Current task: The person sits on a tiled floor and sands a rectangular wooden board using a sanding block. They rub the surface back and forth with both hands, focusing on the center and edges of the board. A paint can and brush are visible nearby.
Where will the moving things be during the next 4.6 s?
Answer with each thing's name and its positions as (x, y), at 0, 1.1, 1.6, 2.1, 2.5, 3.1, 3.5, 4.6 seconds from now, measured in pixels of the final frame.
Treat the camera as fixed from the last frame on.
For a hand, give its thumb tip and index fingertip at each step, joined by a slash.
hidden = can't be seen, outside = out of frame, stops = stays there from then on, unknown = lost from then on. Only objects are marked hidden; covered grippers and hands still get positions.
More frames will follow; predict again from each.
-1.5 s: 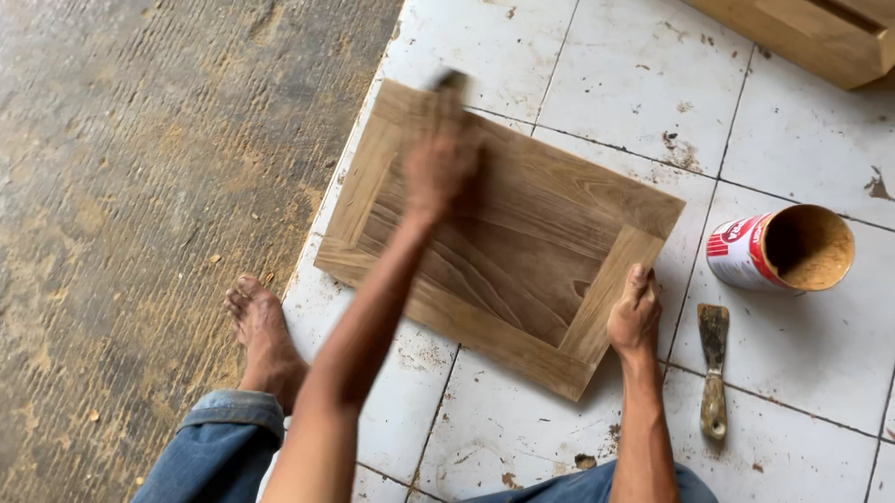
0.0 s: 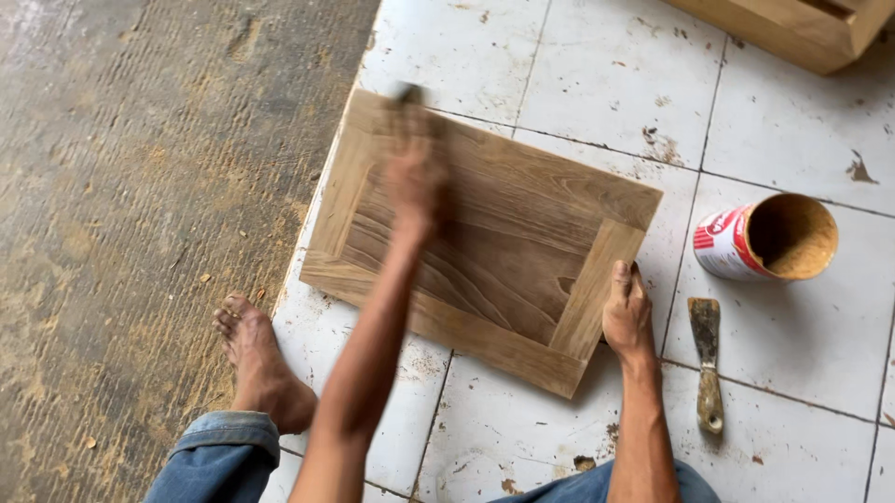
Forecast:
rectangular wooden panel: (480, 240) (465, 231) (460, 233) (465, 239) (466, 236) (467, 238) (466, 241) (461, 243)
sanding block: (407, 103) (474, 113) (351, 85) (347, 82) (518, 148) (507, 127) (613, 183) (442, 107)
left hand: (439, 146)/(444, 109) (494, 176)/(507, 131) (423, 121)/(404, 76) (413, 115)/(395, 74) (533, 197)/(524, 146) (541, 182)/(519, 124) (612, 233)/(601, 177) (471, 159)/(456, 112)
right hand: (626, 265)/(628, 257) (617, 269)/(610, 261) (617, 264)/(605, 260) (616, 267)/(609, 262) (616, 266)/(604, 272) (617, 264)/(612, 259) (616, 263)/(610, 260) (616, 268)/(609, 299)

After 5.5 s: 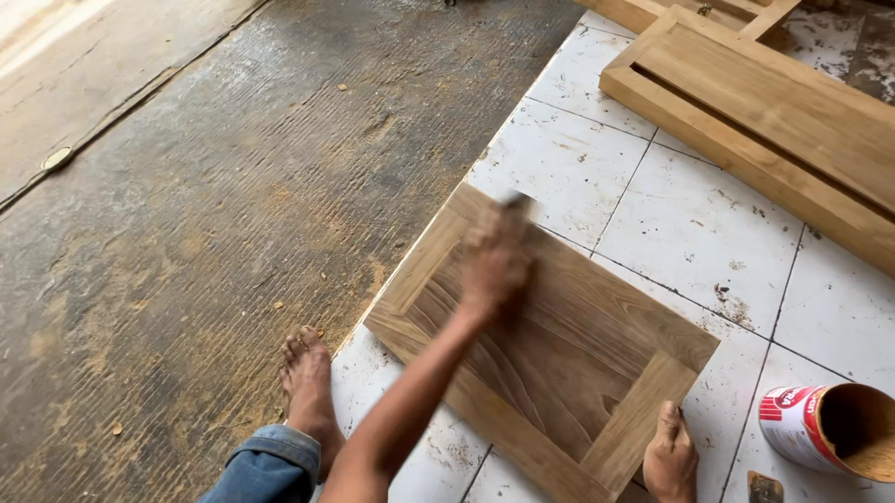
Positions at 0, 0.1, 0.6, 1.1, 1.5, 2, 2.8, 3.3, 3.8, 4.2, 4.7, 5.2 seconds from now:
sanding block: (515, 214) (461, 192) (495, 192) (472, 193) (465, 203) (496, 208) (474, 202) (534, 249) (587, 266) (617, 275) (504, 209) (488, 207)
left hand: (534, 256)/(533, 219) (502, 226)/(477, 193) (526, 228)/(512, 193) (507, 229)/(484, 198) (523, 231)/(473, 200) (532, 241)/(499, 205) (523, 234)/(479, 202) (573, 294)/(539, 242) (590, 308)/(587, 261) (642, 329)/(630, 271) (541, 253)/(528, 216) (518, 246)/(503, 206)
right hand: (675, 412)/(662, 420) (674, 412)/(664, 418) (669, 413)/(656, 411) (671, 416)/(659, 420) (669, 413)/(650, 424) (670, 413)/(651, 418) (668, 412)/(647, 427) (667, 411)/(645, 436) (665, 408)/(648, 421) (665, 412)/(653, 416) (669, 413)/(650, 432) (666, 415)/(647, 438)

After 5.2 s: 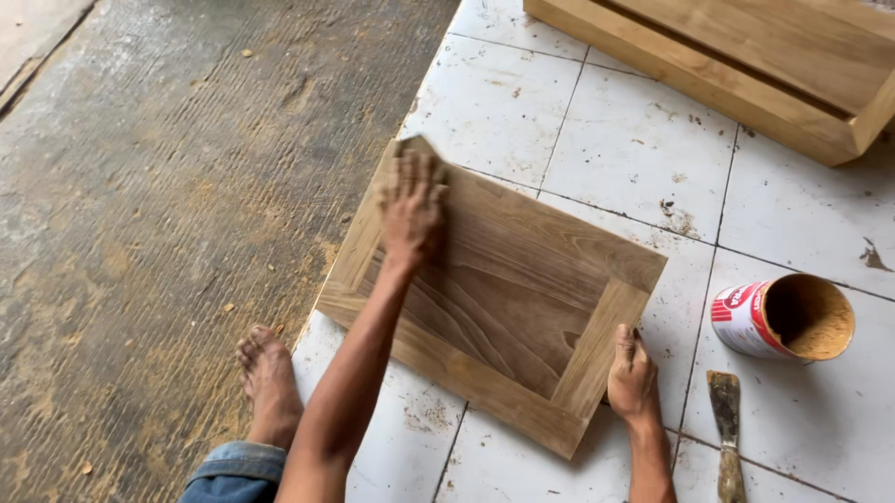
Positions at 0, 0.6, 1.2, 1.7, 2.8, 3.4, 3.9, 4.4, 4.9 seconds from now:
rectangular wooden panel: (488, 295) (491, 292) (491, 285) (487, 288) (477, 279) (481, 281) (488, 275) (480, 276) (479, 283)
sanding block: (417, 156) (417, 147) (500, 179) (647, 310) (597, 350) (638, 290) (630, 287) (629, 298) (633, 302)
left hand: (458, 194)/(433, 153) (441, 182)/(439, 152) (527, 214)/(533, 187) (635, 312)/(636, 317) (514, 356)/(512, 311) stops
right hand: (629, 333)/(615, 357) (628, 333)/(610, 344) (622, 331)/(615, 328) (676, 348)/(688, 316) (557, 363)/(580, 334) (588, 309)/(617, 285) (582, 316)/(610, 292) (581, 313)/(609, 292) (576, 320)/(617, 293)

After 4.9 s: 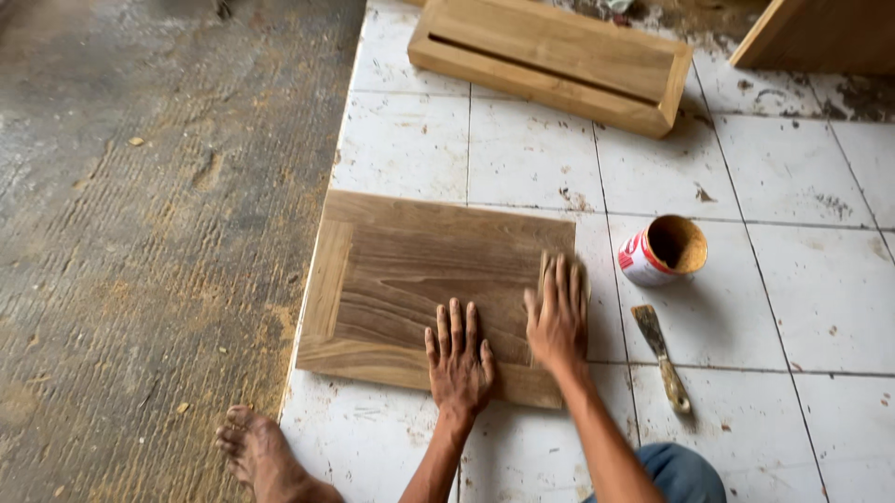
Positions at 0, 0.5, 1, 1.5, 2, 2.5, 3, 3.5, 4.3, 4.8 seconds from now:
right hand: (526, 302)/(549, 271) (525, 302)/(542, 272) (528, 294)/(542, 268) (530, 306)/(549, 274) (520, 320)/(545, 290) (520, 317)/(546, 283) (523, 311)/(548, 278) (521, 315)/(546, 281) (518, 290)/(542, 261) (533, 288)/(552, 260)

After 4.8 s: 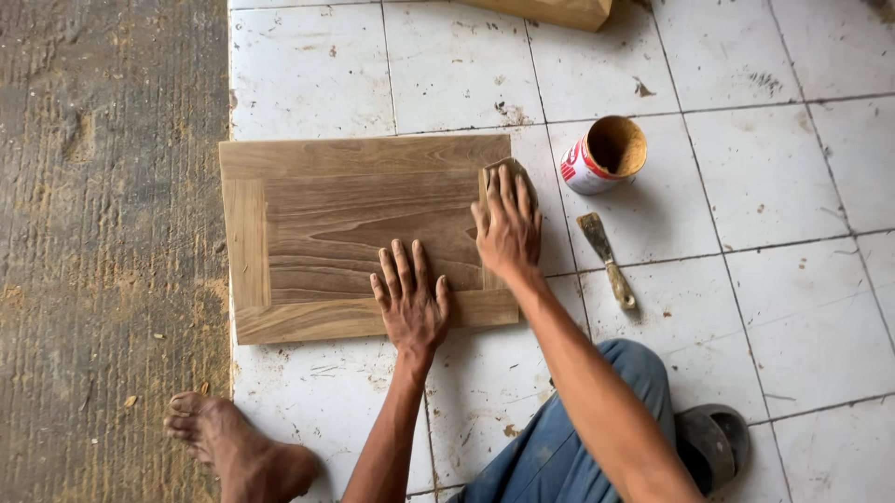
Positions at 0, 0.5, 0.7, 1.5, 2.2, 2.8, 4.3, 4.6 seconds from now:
sanding block: (506, 183) (504, 189) (505, 272) (502, 253) (495, 180) (502, 280) (502, 230) (503, 240)
right hand: (473, 218)/(490, 184) (471, 229)/(490, 195) (471, 310)/(486, 275) (469, 271)/(480, 237) (466, 221)/(476, 189) (467, 308)/(481, 269) (473, 264)/(481, 230) (484, 268)/(480, 232)

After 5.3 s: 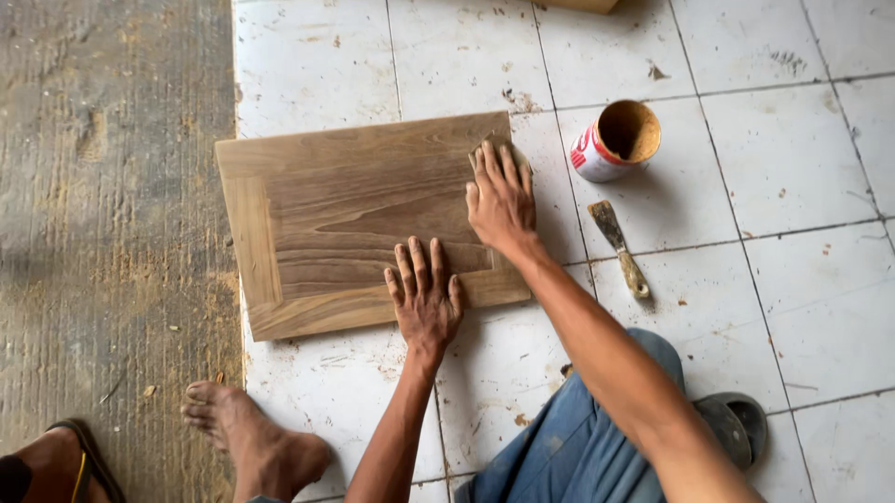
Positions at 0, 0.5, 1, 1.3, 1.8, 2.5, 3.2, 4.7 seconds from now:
rectangular wooden panel: (375, 224) (374, 220) (376, 217) (380, 221) (375, 224) (376, 230) (428, 271) (423, 277)
sanding block: (498, 158) (503, 152) (511, 158) (586, 271) (598, 297) (511, 293) (579, 271) (520, 288)
left hand: (455, 285)/(437, 248) (457, 284)/(437, 247) (458, 283)/(438, 246) (461, 286)/(443, 246) (525, 245)/(521, 201) (334, 171)/(295, 150) (383, 280)/(350, 287) (378, 252)/(335, 260)
right hand: (473, 197)/(478, 166) (467, 193)/(480, 159) (496, 190)/(483, 162) (590, 311)/(570, 288) (615, 314)/(610, 292) (527, 307)/(518, 288) (601, 278)/(594, 271) (485, 296)/(502, 260)

